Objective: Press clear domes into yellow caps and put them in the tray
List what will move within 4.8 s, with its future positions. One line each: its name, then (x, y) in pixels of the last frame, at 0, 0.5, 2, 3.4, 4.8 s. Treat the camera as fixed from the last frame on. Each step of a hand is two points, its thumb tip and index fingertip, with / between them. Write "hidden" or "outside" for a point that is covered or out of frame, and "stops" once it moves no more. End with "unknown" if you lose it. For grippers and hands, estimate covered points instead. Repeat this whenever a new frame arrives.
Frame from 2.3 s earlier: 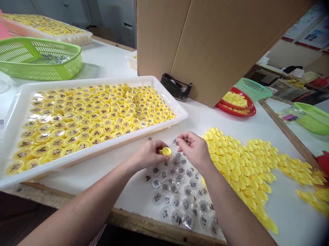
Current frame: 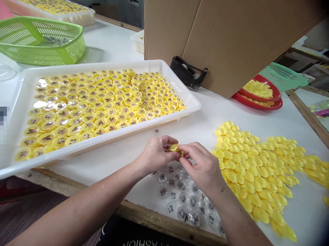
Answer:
left hand: (181, 156)/(178, 144) (182, 154)/(179, 148) (148, 105)/(152, 107) (158, 102)/(159, 100) (209, 131)/(214, 126)
right hand: (184, 155)/(177, 150) (182, 151)/(184, 146) (198, 144)/(194, 138) (197, 148)/(191, 142) unknown

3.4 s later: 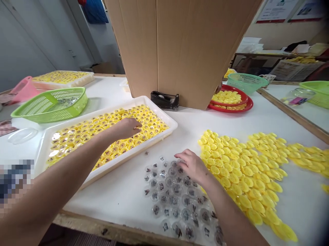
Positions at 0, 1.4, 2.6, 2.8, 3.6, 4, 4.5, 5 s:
yellow plastic cap: hidden hidden (154, 150) (163, 168) (166, 167) (167, 170) stops
left hand: (140, 131)/(142, 129) (184, 145)/(188, 140) (166, 174)/(163, 164) (166, 176)/(167, 168) (162, 161)/(168, 160) (164, 159)/(169, 165) (166, 160)/(171, 169) (166, 159)/(170, 169)

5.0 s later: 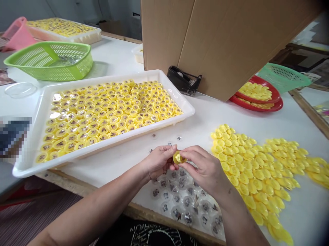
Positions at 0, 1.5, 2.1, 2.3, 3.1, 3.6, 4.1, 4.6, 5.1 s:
yellow plastic cap: hidden hidden hidden hidden hidden (219, 170) (215, 166) (188, 150) (184, 153)
clear dome with picture: hidden hidden hidden hidden hidden (215, 140) (231, 141) (204, 149) (185, 152)
left hand: (180, 146)/(181, 158) (143, 105)/(144, 103) (150, 106)/(153, 105) (180, 116)/(180, 116) (181, 139)/(181, 141) (193, 153)/(193, 151) (212, 169)/(213, 162) (193, 157)/(189, 143) (187, 154)/(189, 148)
right hand: (186, 160)/(178, 157) (196, 145)/(194, 138) (183, 144)/(176, 139) (184, 147)/(179, 146) (180, 162)/(177, 155) (216, 141)/(209, 140) (234, 144)/(228, 134) (206, 152)/(203, 144) (187, 152)/(185, 147)

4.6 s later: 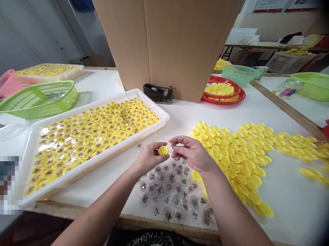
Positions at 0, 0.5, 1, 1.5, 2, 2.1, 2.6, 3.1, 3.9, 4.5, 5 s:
yellow plastic cap: (163, 150) (159, 154) (161, 151) (158, 150) (159, 151) (159, 150) (157, 150) (156, 150) (150, 135) hidden hidden
clear dome with picture: (172, 146) (163, 153) (163, 152) (160, 151) (161, 153) (162, 152) (160, 151) (158, 151) (152, 134) hidden hidden
left hand: (170, 156)/(167, 145) (162, 154)/(166, 149) (161, 150)/(162, 147) (161, 152)/(160, 148) (161, 152)/(163, 147) (161, 153)/(162, 147) (160, 153)/(162, 145) (160, 152)/(161, 148) (151, 135)/(150, 129) (122, 121)/(129, 121) (127, 116)/(134, 113)
right hand: (174, 148)/(171, 143) (164, 153)/(163, 149) (164, 156)/(162, 151) (166, 155)/(160, 149) (164, 155)/(158, 148) (163, 155)/(159, 148) (163, 154)/(160, 148) (162, 153)/(159, 149) (164, 149)/(164, 142) (172, 143)/(172, 138) (189, 149)/(186, 148)

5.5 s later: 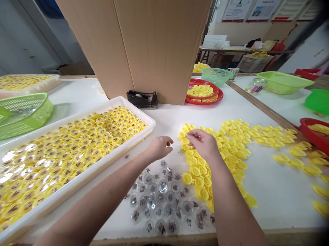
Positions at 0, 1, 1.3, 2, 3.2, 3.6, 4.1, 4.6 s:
yellow plastic cap: hidden (167, 150) (162, 151) (152, 158) (151, 162) (154, 159) (153, 159) (150, 156)
clear dome with picture: hidden (177, 143) (168, 147) hidden (153, 161) (156, 159) (154, 160) (151, 157)
left hand: (171, 148)/(173, 144) (166, 154)/(168, 147) (164, 155)/(163, 149) (158, 164)/(160, 156) (157, 169)/(157, 157) (155, 159)/(156, 153) (153, 164)/(156, 154) (153, 158)/(150, 153)
right hand: (187, 138)/(186, 137) (178, 144)/(175, 142) (170, 148)/(166, 145) (160, 158)/(151, 153) (156, 164)/(153, 158) (158, 162)/(155, 158) (158, 160)/(152, 158) (154, 161)/(153, 154)

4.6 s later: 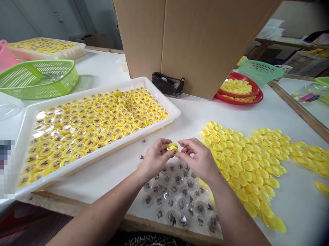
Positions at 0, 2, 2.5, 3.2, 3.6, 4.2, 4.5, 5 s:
yellow plastic cap: hidden hidden hidden hidden hidden (201, 159) (189, 156) (164, 149)
left hand: (177, 151)/(173, 144) (126, 94)/(125, 92) (124, 95)/(125, 96) (125, 86)/(126, 84) (166, 153)/(171, 145) (164, 152)/(165, 148) (166, 154)/(168, 150) (162, 146)/(167, 146)

